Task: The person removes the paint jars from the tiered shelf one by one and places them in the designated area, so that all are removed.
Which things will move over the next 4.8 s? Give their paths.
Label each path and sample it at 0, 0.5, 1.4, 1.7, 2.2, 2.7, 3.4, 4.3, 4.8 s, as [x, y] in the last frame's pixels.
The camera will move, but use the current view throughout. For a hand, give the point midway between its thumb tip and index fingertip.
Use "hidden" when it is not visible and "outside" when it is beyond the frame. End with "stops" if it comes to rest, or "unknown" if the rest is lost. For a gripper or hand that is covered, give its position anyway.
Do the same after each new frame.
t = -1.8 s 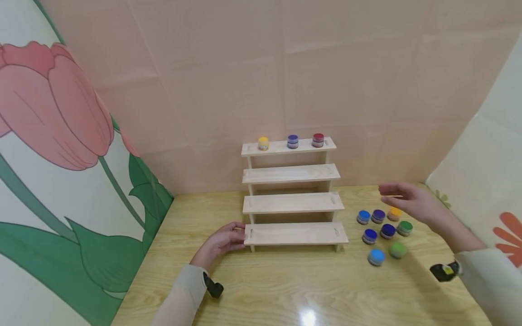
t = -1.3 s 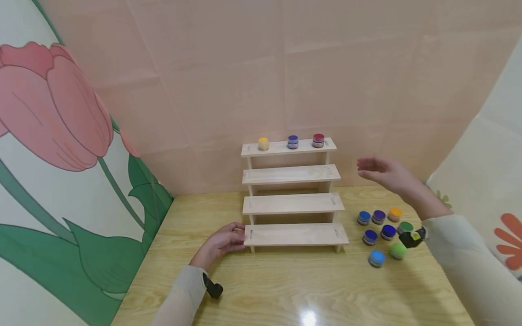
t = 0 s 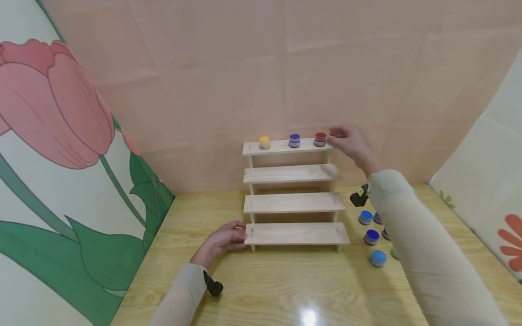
red paint jar: [320, 139] [320, 139] [331, 140] [346, 143] [365, 161] [379, 179] [399, 210] [415, 232] [417, 239]
right hand: [338, 134] [332, 134] [338, 138] [351, 142] [372, 159] [388, 178] [409, 208] [424, 230] [426, 238]

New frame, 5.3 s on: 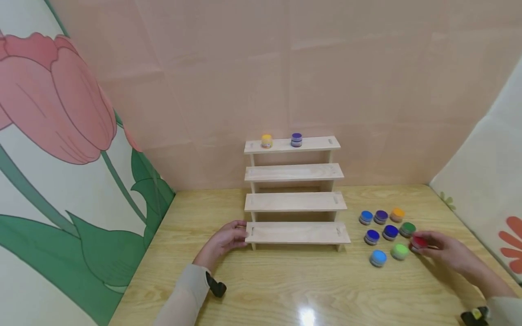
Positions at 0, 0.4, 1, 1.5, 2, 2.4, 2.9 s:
right hand: [425, 243] [428, 238] [403, 175] [357, 143] [328, 131] [314, 132] [308, 135]

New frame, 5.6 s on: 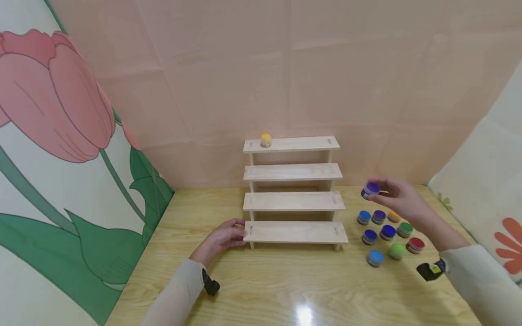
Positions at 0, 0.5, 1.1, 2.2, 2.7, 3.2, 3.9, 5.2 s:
purple paint jar: [370, 191] [382, 216] [386, 241] [385, 269] [382, 277] stops
right hand: [379, 190] [392, 214] [396, 241] [394, 268] [391, 278] [392, 269] [363, 217] [301, 140]

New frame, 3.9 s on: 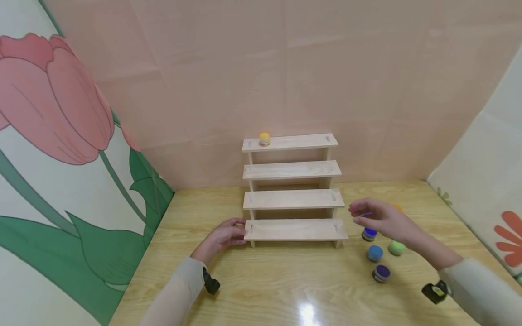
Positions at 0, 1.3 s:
right hand: [362, 214] [299, 138]

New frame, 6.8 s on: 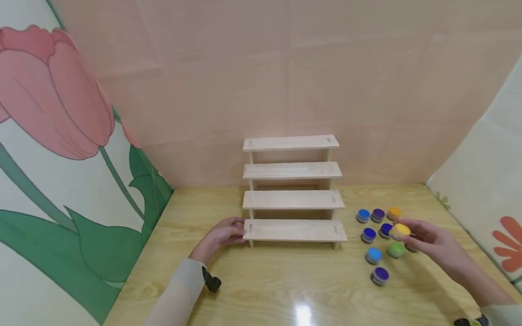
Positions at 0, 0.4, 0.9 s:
yellow paint jar: [400, 233] [403, 249] [404, 259]
right hand: [411, 231] [414, 248] [415, 257]

